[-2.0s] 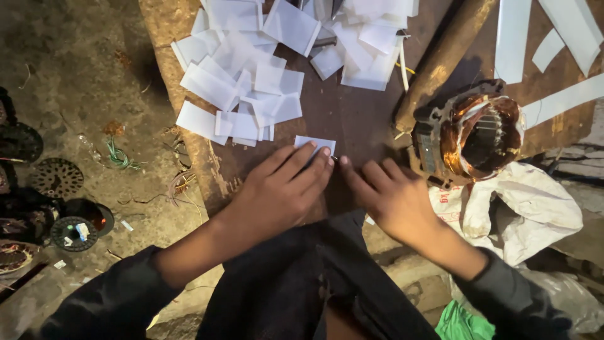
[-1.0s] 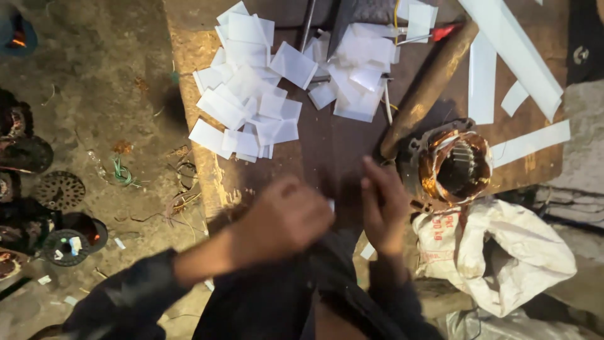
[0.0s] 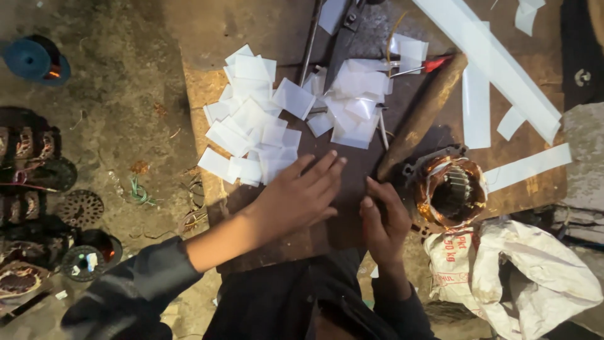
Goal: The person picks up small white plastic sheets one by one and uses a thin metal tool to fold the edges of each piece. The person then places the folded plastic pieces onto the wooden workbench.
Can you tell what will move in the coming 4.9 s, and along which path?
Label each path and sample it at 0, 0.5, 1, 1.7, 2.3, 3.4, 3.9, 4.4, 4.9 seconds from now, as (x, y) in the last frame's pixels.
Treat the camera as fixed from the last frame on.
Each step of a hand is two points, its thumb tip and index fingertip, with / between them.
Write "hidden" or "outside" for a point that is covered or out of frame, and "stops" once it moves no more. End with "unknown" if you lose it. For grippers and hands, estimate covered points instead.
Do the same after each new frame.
thin metal tool: hidden (374, 172) (355, 176) (328, 181) (329, 177) (340, 173) (346, 192) (323, 198) (324, 186)
small white plastic sheet: hidden hidden (314, 173) (312, 170) (307, 169) hidden hidden (301, 187) (301, 185)
left hand: (332, 210)/(335, 173) (333, 211)/(344, 163) (319, 227)/(320, 186) (324, 214)/(321, 181) (321, 208)/(319, 176) (313, 240)/(317, 234) (316, 212)/(317, 193) (310, 234)/(312, 198) (312, 239)/(312, 197)
right hand: (367, 201)/(368, 182) (371, 197)/(373, 180) (366, 197)/(370, 175) (354, 211)/(337, 181) (355, 216)/(336, 177) (352, 199)/(348, 175) (358, 216)/(353, 191) (348, 230)/(332, 198) (347, 227)/(330, 183)

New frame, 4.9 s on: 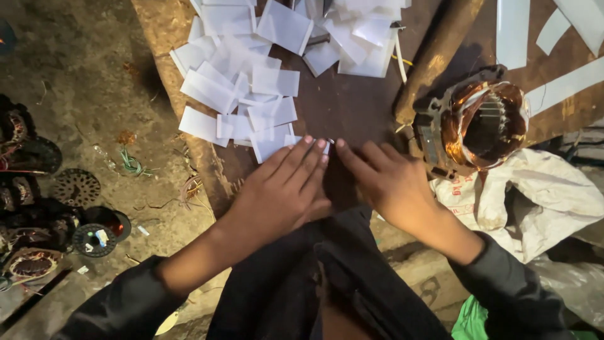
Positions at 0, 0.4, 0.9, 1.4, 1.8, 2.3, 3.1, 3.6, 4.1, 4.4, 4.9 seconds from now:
thin metal tool: (333, 143) hidden hidden hidden hidden (354, 155) (361, 135) (354, 148) (348, 161) (349, 169) hidden
small white plastic sheet: (271, 144) (271, 144) (251, 164) (259, 169) stops
small white plastic sheet: (308, 144) (324, 204) (339, 148) (335, 141) (335, 140) (337, 141) (333, 149) (329, 154) (325, 159) (326, 160) (308, 136)
left hand: (325, 204)/(321, 158) (331, 231)/(337, 219) (330, 149)/(333, 127) (346, 190)/(353, 147) (346, 188)/(347, 153) (335, 188)/(346, 155) (334, 220)/(341, 167) (336, 173)/(343, 155) (322, 198)/(334, 168) (332, 206)/(337, 169) (335, 187)/(339, 179)
right hand: (362, 186)/(340, 140) (387, 168)/(394, 150) (438, 193)/(443, 192) (426, 183)/(432, 180) (404, 200)/(405, 180) (379, 188)/(363, 153) (381, 172)/(370, 136) (386, 185)/(380, 161) (377, 192)/(357, 159) (379, 193)/(361, 161) (396, 209)/(397, 195)

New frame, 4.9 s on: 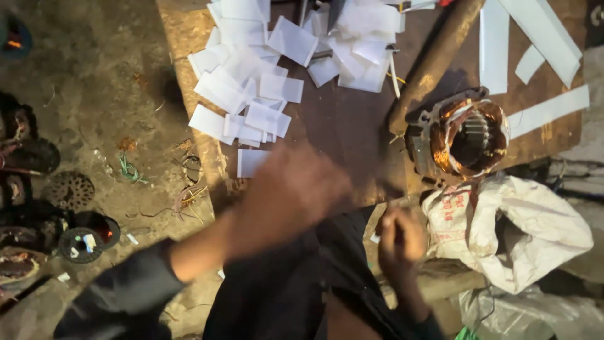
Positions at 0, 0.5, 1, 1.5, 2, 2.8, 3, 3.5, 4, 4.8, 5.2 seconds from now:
thin metal tool: hidden hidden hidden hidden hidden (342, 139) (334, 151) (342, 144) (346, 146) (329, 154) (339, 139)
small white plastic sheet: (308, 141) (289, 110) stops
small white plastic sheet: hidden hidden (369, 21) (361, 163) (315, 146) (314, 142) (311, 139) (316, 140) (321, 142) (307, 145) (316, 170)
left hand: (329, 187)/(333, 179) (276, 114)/(272, 83) (349, 68)/(357, 59) (350, 163)/(363, 144) (310, 179)/(329, 159) (312, 186)/(322, 152) (324, 200)/(321, 151) (318, 216)/(324, 202) (315, 166)/(324, 146) (317, 190)/(322, 156) (331, 224)/(331, 196)
right hand: (387, 216)/(388, 203) (382, 222)/(392, 211) (369, 206)/(378, 202) (390, 207)/(392, 204) (383, 200)/(384, 186) (367, 183)/(348, 144) (368, 182)/(346, 148) (362, 167)/(350, 146) (365, 169)/(357, 151) (359, 173)/(341, 143) (361, 166)/(348, 142)

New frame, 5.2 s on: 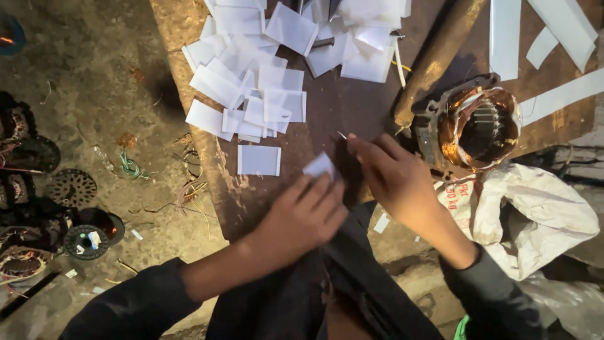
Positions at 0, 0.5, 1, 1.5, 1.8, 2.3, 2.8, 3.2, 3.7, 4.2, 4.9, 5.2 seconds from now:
thin metal tool: (343, 135) (355, 137) (353, 137) (336, 142) (333, 128) (337, 129) (348, 130) (335, 158) (341, 138) (363, 138) (378, 137) (375, 140)
small white plastic sheet: (319, 167) (316, 147) (311, 142) (307, 139) (307, 137) (314, 150) (323, 165) (311, 150) (313, 147) (307, 139) (297, 127) (293, 122)
small white plastic sheet: (324, 59) (324, 59) (324, 59) (324, 59) (324, 59) (324, 59) (324, 59) (324, 59) (324, 59) (324, 59) (340, 67) (323, 149)
left hand: (334, 223)/(334, 194) (311, 150)/(306, 130) (324, 194)/(317, 151) (335, 187)/(324, 147) (329, 183)/(320, 146) (332, 216)/(325, 167) (315, 169)/(325, 149) (311, 190)/(324, 158) (323, 196)/(324, 156) (339, 130)/(329, 81) (340, 115)/(345, 97) (295, 183)/(316, 146)
right hand: (366, 163)/(351, 139) (370, 159)/(364, 138) (369, 159)/(364, 139) (364, 163)/(347, 138) (363, 165)/(341, 135) (368, 159)/(345, 131) (368, 153)/(358, 132) (367, 186)/(343, 157) (369, 180)/(346, 144) (374, 160)/(371, 140) (382, 158)/(384, 140) (379, 160)/(380, 140)

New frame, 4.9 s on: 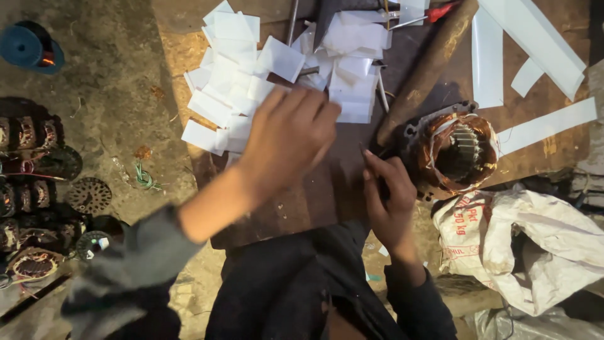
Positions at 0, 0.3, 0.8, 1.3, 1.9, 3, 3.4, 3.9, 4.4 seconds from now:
thin metal tool: (362, 150) (359, 153) (336, 160) (322, 166) (325, 150) (320, 166) (319, 162) (328, 151) (343, 150)
small white plastic sheet: (313, 83) (302, 159) (303, 161) (299, 161) hidden (291, 162) (291, 163) (307, 206) (300, 151)
left hand: (324, 128)/(327, 112) (282, 192)/(301, 157) (298, 194)/(318, 165) (301, 193)/(305, 168) (306, 228)/(310, 205) (293, 201)/(306, 175) (300, 213)/(307, 177) (319, 239)/(329, 230) (293, 184)/(291, 160)
right hand: (368, 171)/(368, 153) (364, 172)/(363, 153) (354, 179)/(347, 158) (355, 190)/(330, 165) (346, 170)/(333, 150) (351, 199)/(326, 168) (351, 196)/(326, 165) (346, 176)/(339, 155) (354, 174)/(350, 154)

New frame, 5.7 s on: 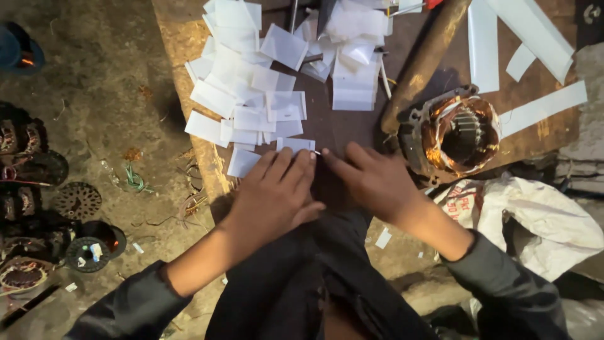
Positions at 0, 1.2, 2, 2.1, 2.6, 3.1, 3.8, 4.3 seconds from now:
thin metal tool: (318, 153) (324, 157) (349, 138) (352, 142) (355, 143) (387, 147) (342, 158) (339, 159)
small white plastic sheet: (242, 162) (242, 162) (242, 162) (252, 166) (257, 157) (260, 151) stops
small white plastic sheet: (296, 146) (303, 156) (294, 106) (294, 106) (294, 106) (324, 155) (317, 152) (318, 151)
left hand: (320, 205)/(308, 157) (302, 195)/(314, 163) (313, 188)/(300, 145) (292, 202)/(279, 166) (332, 167)/(330, 121) (326, 194)/(329, 162) (332, 192)/(329, 158) (333, 202)/(329, 160)
right hand: (350, 170)/(327, 143) (355, 188)/(331, 157) (363, 162)/(356, 141) (364, 161)/(361, 143) (367, 162)/(365, 145) (391, 167)/(393, 152) (367, 176)/(352, 155) (368, 187)/(350, 153)

